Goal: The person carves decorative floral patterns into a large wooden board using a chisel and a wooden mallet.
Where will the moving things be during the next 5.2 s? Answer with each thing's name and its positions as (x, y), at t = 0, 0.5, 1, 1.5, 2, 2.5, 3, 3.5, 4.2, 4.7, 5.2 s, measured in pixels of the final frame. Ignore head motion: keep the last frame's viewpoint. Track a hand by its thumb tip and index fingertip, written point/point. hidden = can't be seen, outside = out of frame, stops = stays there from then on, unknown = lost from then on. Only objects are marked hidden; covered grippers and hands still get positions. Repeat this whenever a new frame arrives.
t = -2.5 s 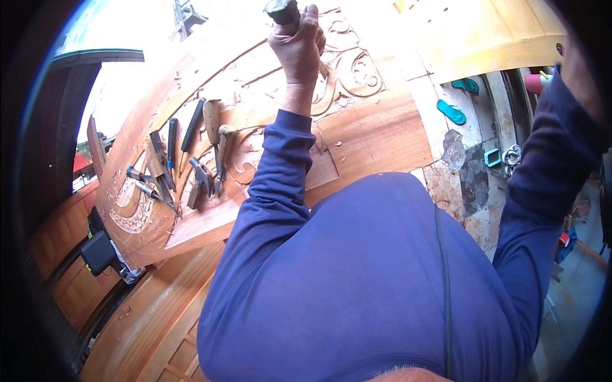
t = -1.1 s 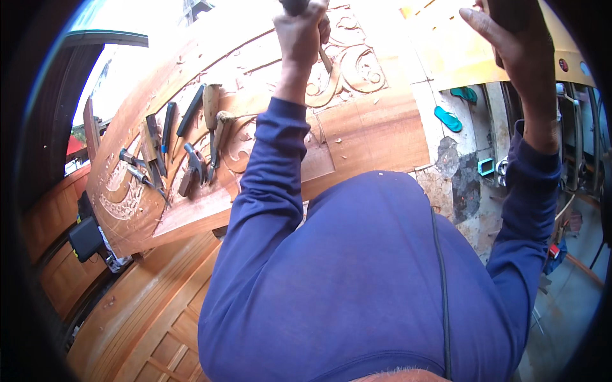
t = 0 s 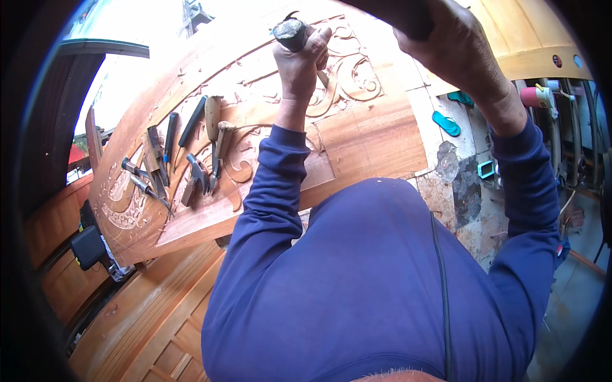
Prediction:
dark wooden block mallet: (387, 11) (441, 16) (499, 8) (414, 7) (325, 31) (435, 23) (419, 84) stops
dark-handled chisel with teal band: (304, 53) (305, 40) (300, 48) (294, 61) (302, 70) (297, 50) (196, 107) (177, 123) stops
wide chisel with thick pale wooden handle: (213, 125) (213, 125) (213, 125) (213, 125) (213, 125) (213, 125) (213, 125) (213, 125) (179, 114) (284, 72) (294, 61)
left hand: (324, 36)/(316, 45) (314, 18)/(312, 25) (306, 23)/(306, 32) (312, 36)/(304, 44) (324, 41)/(314, 52) (316, 25)/(309, 37) (204, 94)/(196, 97) (188, 107)/(181, 100) (196, 102)/(178, 100) (247, 36)/(270, 30) (250, 31)/(281, 22)
right hand: (415, 32)/outside (441, 35)/outside (476, 32)/outside (436, 16)/outside (420, 47)/outside (423, 62)/(430, 21) (395, 129)/(400, 110) (395, 126)/(400, 109) (395, 126)/(399, 107) (394, 128)/(398, 110) (395, 127)/(395, 113)

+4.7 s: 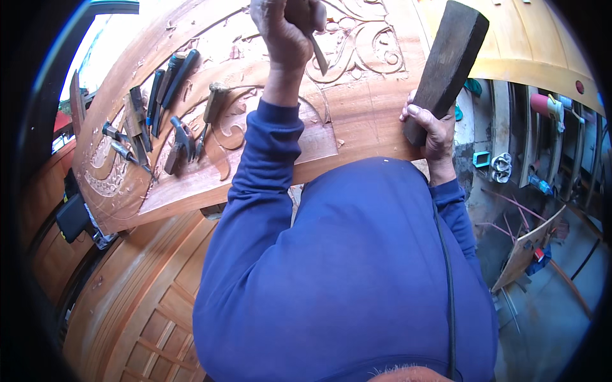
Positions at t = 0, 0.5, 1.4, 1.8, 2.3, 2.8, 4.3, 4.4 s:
dark wooden block mallet: (447, 69) (447, 69) (477, 43) outside outside outside (454, 90) (452, 93)
wide chisel with thick pale wooden handle: (304, 27) (315, 16) (318, 12) (323, 26) (317, 31) (320, 25) (294, 80) (311, 84)
left hand: outside outside outside outside/(332, 9) (336, 10)/(327, 23) (357, 3)/(345, 11) (326, 68)/(314, 59) (330, 80)/(317, 64)
right hand: (413, 109)/(420, 91) (414, 109)/(416, 94) (437, 76)/(451, 52) (451, 31)/outside (464, 18)/outside (467, 29)/outside (422, 132)/(432, 107) (422, 132)/(432, 108)

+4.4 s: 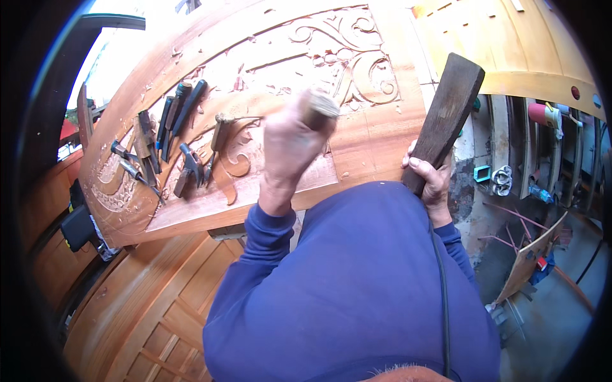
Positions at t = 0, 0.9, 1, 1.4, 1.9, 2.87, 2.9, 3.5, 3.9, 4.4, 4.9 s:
dark wooden block mallet: (446, 118) (462, 122) (462, 122) (463, 124) (462, 121) (462, 121) (462, 121) (458, 117) stops
wide chisel with thick pale wooden handle: (311, 119) (323, 144) (324, 146) (325, 153) (325, 151) (332, 165) (333, 165) (333, 167) (300, 127) (252, 83) (238, 83)
left hand: (328, 114)/(316, 98) (341, 150)/(318, 103) (340, 151)/(319, 104) (332, 160)/(322, 108) (339, 156)/(323, 105) (352, 167)/(335, 124) (352, 168)/(335, 124) (347, 171)/(337, 124) (326, 119)/(294, 93) (268, 73)/(245, 62) (256, 92)/(243, 75)
right hand: (417, 159)/(427, 134) (422, 152)/(433, 133) (421, 152)/(434, 132) (425, 153)/(439, 132) (424, 150)/(439, 129) (423, 148)/(439, 129) (423, 148)/(439, 129) (422, 148)/(435, 128) (420, 149)/(431, 131) (422, 149)/(431, 128) (424, 149)/(437, 124)

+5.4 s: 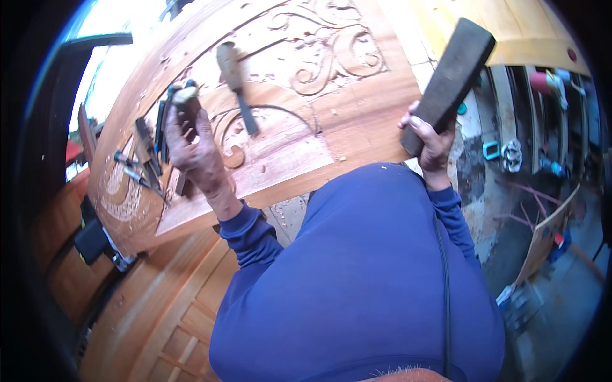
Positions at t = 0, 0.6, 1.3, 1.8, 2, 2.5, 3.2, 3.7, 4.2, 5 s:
dark wooden block mallet: (451, 83) (449, 84) (449, 85) (450, 85) (450, 84) (568, 116) (487, 57) (528, 77) (567, 79) (494, 58)
narrow gouge with brown wooden handle: (187, 115) (360, 23) (371, 30) (368, 21) (369, 30) (373, 24) (338, 13) (362, 20) (353, 23) (355, 19)
left hand: (201, 113)/(183, 101) outside (402, 2)/outside (399, 17)/(388, 11) (400, 30)/(387, 26) (403, 20)/(386, 24) outside/(336, 2) (389, 4)/(376, 10) (377, 5)/(361, 15) outside/(364, 6)

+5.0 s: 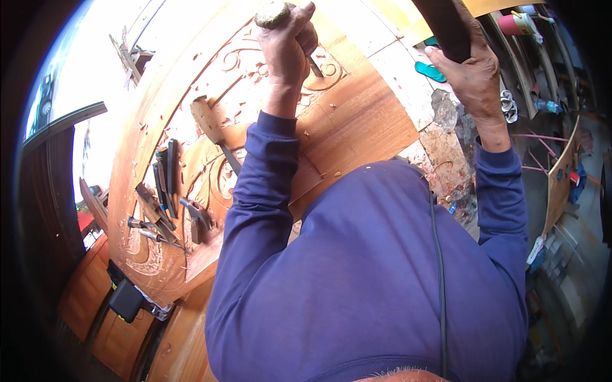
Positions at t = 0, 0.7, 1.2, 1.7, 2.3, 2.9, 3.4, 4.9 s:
dark wooden block mallet: (444, 24) (532, 25) (392, 9) (426, 43) (422, 72) (424, 70) (424, 72) (494, 36)
narrow gouge with brown wooden handle: (292, 38) (294, 37) (315, 38) (266, 70) (249, 55) (302, 47) (298, 51) (298, 43)
left hand: (305, 9)/(295, 22) (304, 2)/(296, 15) (338, 19)/(333, 29) (246, 49)/(253, 65) (256, 26)/(240, 26) outside outside (315, 2)/(313, 18)
right hand: (435, 51)/outside (493, 13)/outside (426, 23)/outside (408, 99)/(424, 62) (396, 128)/(403, 99) (398, 122)/(407, 91) (402, 120)/(410, 90) (463, 40)/(485, 6)

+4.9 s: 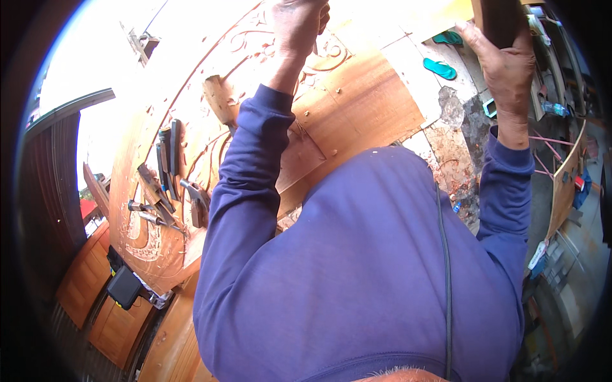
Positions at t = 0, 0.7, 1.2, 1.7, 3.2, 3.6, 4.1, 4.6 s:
dark wooden block mallet: (497, 19) (411, 9) (422, 48) (429, 45) (431, 48) (433, 49) (431, 48) (542, 58)
wide chisel with thick pale wooden handle: (221, 104) (221, 104) (221, 104) (221, 104) outside outside outside outside
narrow gouge with brown wooden handle: (306, 21) (323, 17) (199, 45) (191, 130) (203, 126) stops
left hand: outside/(322, 1) (345, 7)/(340, 23) (205, 33)/(202, 44) (198, 113)/(174, 117) outside outside outside outside
right hand: (468, 22)/outside (419, 28)/outside (396, 106)/(409, 74) (402, 98)/(411, 69) (402, 95)/(411, 67) (403, 96)/(413, 66) (403, 94)/(413, 64) (524, 52)/(533, 25)

